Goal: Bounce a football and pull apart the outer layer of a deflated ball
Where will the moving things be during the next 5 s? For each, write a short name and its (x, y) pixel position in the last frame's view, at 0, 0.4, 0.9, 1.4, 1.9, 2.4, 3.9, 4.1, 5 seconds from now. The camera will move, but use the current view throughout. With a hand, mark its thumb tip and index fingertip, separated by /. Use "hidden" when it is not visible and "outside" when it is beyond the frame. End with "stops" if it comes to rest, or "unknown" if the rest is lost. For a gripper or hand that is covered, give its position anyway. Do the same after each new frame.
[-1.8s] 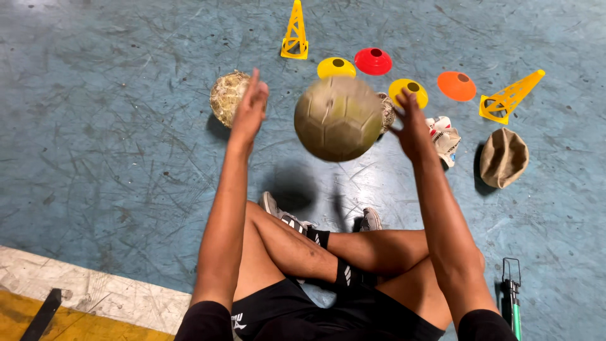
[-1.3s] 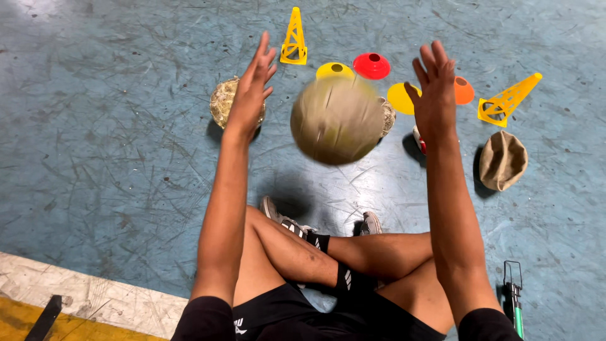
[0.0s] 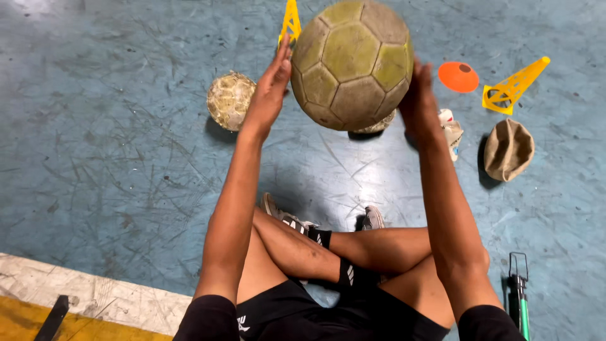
worn olive-green football: (352, 65) (337, 115) (342, 106) (349, 81) (343, 120) (336, 132) (327, 124) (331, 114) (340, 91)
left hand: (287, 62)/(285, 34) (268, 97)/(265, 83) (272, 64)/(257, 39) (292, 83)/(293, 68) (271, 109)/(273, 105) (265, 71)/(264, 55) (255, 76)/(251, 56) (280, 111)/(274, 101) (297, 114)/(285, 91)
right hand: (428, 66)/(394, 48) (412, 96)/(398, 84) (442, 77)/(424, 53) (405, 91)/(387, 79) (408, 104)/(399, 95) (445, 79)/(436, 55) (431, 87)/(423, 68) (394, 114)/(383, 100) (393, 113)/(371, 96)

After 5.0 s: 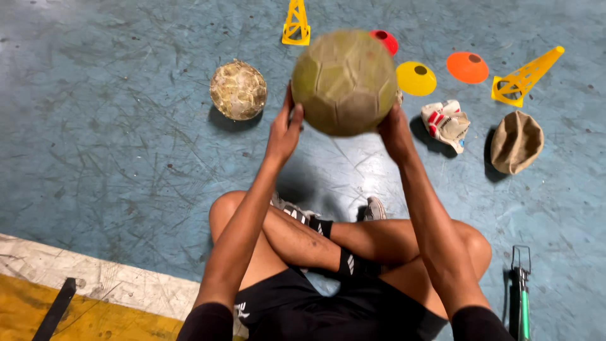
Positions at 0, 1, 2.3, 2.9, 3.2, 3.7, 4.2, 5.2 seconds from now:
worn olive-green football: (344, 82) (331, 83) (344, 90) (333, 120) (347, 95) (343, 101) (333, 162) (332, 137)
left hand: (300, 105)/(288, 82) (254, 71)/(251, 47) (303, 100)/(293, 73) (283, 115)/(280, 93) (286, 84)/(285, 48) (308, 92)/(300, 64) (327, 171)/(302, 136) (274, 133)/(271, 128)
right hand: (397, 105)/(375, 88) (419, 70)/(417, 49) (398, 98)/(385, 82) (395, 123)/(389, 96) (416, 101)/(407, 66) (396, 93)/(379, 77) (358, 136)/(356, 143) (383, 151)/(387, 132)

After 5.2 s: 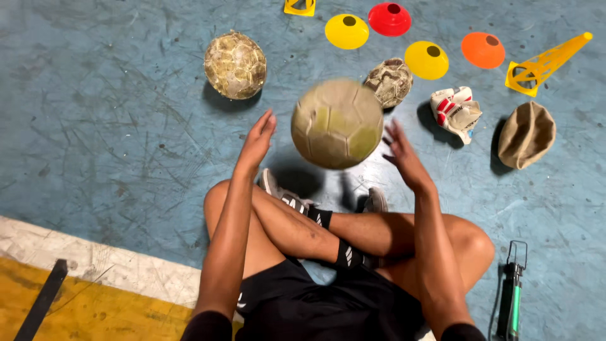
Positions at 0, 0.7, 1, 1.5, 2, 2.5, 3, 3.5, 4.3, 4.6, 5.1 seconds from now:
worn olive-green football: (337, 123) (348, 108) (358, 68) (350, 85) (346, 118) (329, 149) (346, 99) (363, 75) (346, 106) (358, 84) (335, 132)
left hand: (274, 116)/(271, 109) (295, 122)/(294, 109) (295, 91)/(286, 57) (289, 81)/(288, 52) (302, 118)/(298, 95) (290, 154)/(284, 147) (303, 119)/(294, 94) (304, 111)/(291, 68) (298, 124)/(297, 110) (314, 120)/(296, 85) (291, 134)/(284, 121)
right hand: (392, 141)/(395, 119) (392, 138)/(399, 107) (402, 109)/(416, 77) (419, 84)/(401, 59) (395, 124)/(380, 110) (387, 148)/(377, 148) (393, 121)/(393, 103) (422, 115)/(425, 83) (401, 128)/(388, 116) (416, 126)/(418, 92) (400, 139)/(392, 129)

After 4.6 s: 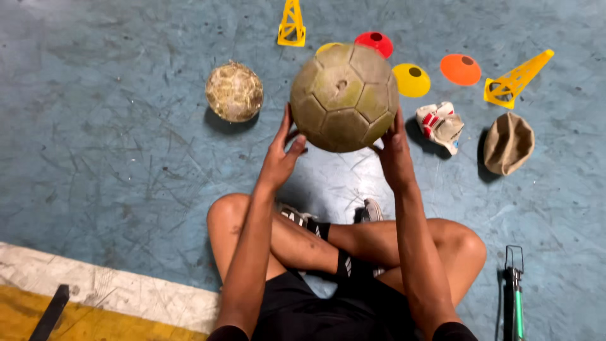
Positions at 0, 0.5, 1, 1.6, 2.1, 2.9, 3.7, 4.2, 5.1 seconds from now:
worn olive-green football: (344, 99) (326, 145) (332, 138) (336, 128) (333, 70) (329, 152) (339, 138) (325, 166) (336, 112)
left hand: (305, 133)/(288, 103) (286, 149)/(279, 138) (295, 144)/(290, 138) (307, 139)/(294, 136) (280, 88)/(267, 57) (291, 139)/(281, 140) (302, 149)/(296, 122) (283, 167)/(270, 153) (276, 119)/(276, 98)
right hand: (398, 132)/(398, 103) (387, 148)/(380, 141) (388, 139)/(372, 140) (380, 132)/(380, 122) (397, 88)/(392, 63) (370, 146)/(379, 140) (382, 144)/(384, 124) (374, 168)/(378, 149) (395, 128)/(391, 93)

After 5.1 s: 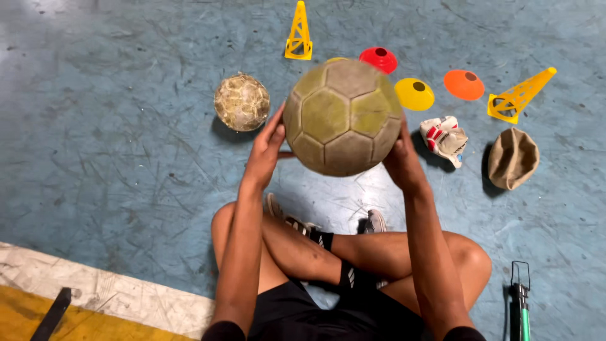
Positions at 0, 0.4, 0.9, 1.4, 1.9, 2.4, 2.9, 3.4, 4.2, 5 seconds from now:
worn olive-green football: (343, 117) (332, 164) (333, 160) (354, 106) (360, 87) (368, 107) (358, 106) (355, 114) (336, 153) (357, 112)
left hand: (284, 123)/(284, 102) (291, 164)/(280, 144) (305, 176)/(289, 150) (329, 137)/(302, 91) (326, 137)/(299, 84) (335, 149)/(312, 89) (326, 149)/(302, 91) (326, 149)/(310, 101) (300, 152)/(300, 150) (324, 154)/(304, 104)
right hand: (401, 135)/(398, 101) (381, 156)/(375, 145) (377, 155)/(379, 157) (408, 125)/(408, 100) (423, 122)/(417, 93) (437, 124)/(435, 88) (419, 120)/(414, 88) (421, 129)/(408, 97) (403, 128)/(388, 146) (426, 140)/(417, 103)

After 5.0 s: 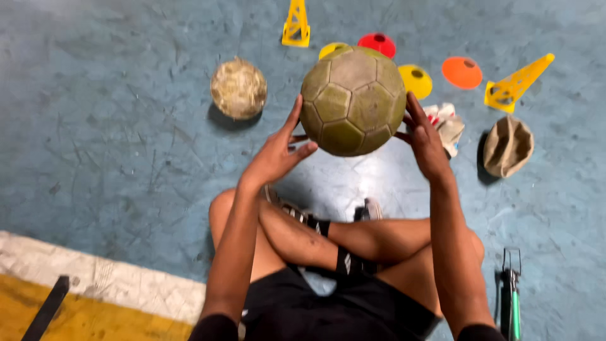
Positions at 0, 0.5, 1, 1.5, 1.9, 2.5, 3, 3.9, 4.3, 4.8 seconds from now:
worn olive-green football: (353, 101) (351, 93) (350, 86) (349, 92) (338, 137) (349, 106) (344, 106) (344, 117) (322, 161) (318, 153)
left hand: (321, 142)/(301, 93) (321, 134)/(302, 85) (322, 137)/(294, 89) (323, 136)/(295, 83) (305, 160)/(293, 121) (323, 150)/(303, 93) (321, 147)/(298, 94) (314, 158)/(295, 106) (302, 159)/(289, 131) (294, 156)/(275, 124)
right hand: (421, 127)/(412, 93) (418, 115)/(409, 82) (415, 115)/(407, 83) (412, 114)/(403, 86) (387, 122)/(376, 111) (414, 115)/(403, 88) (407, 117)/(399, 90) (401, 115)/(393, 97) (394, 126)/(382, 117) (389, 124)/(375, 116)

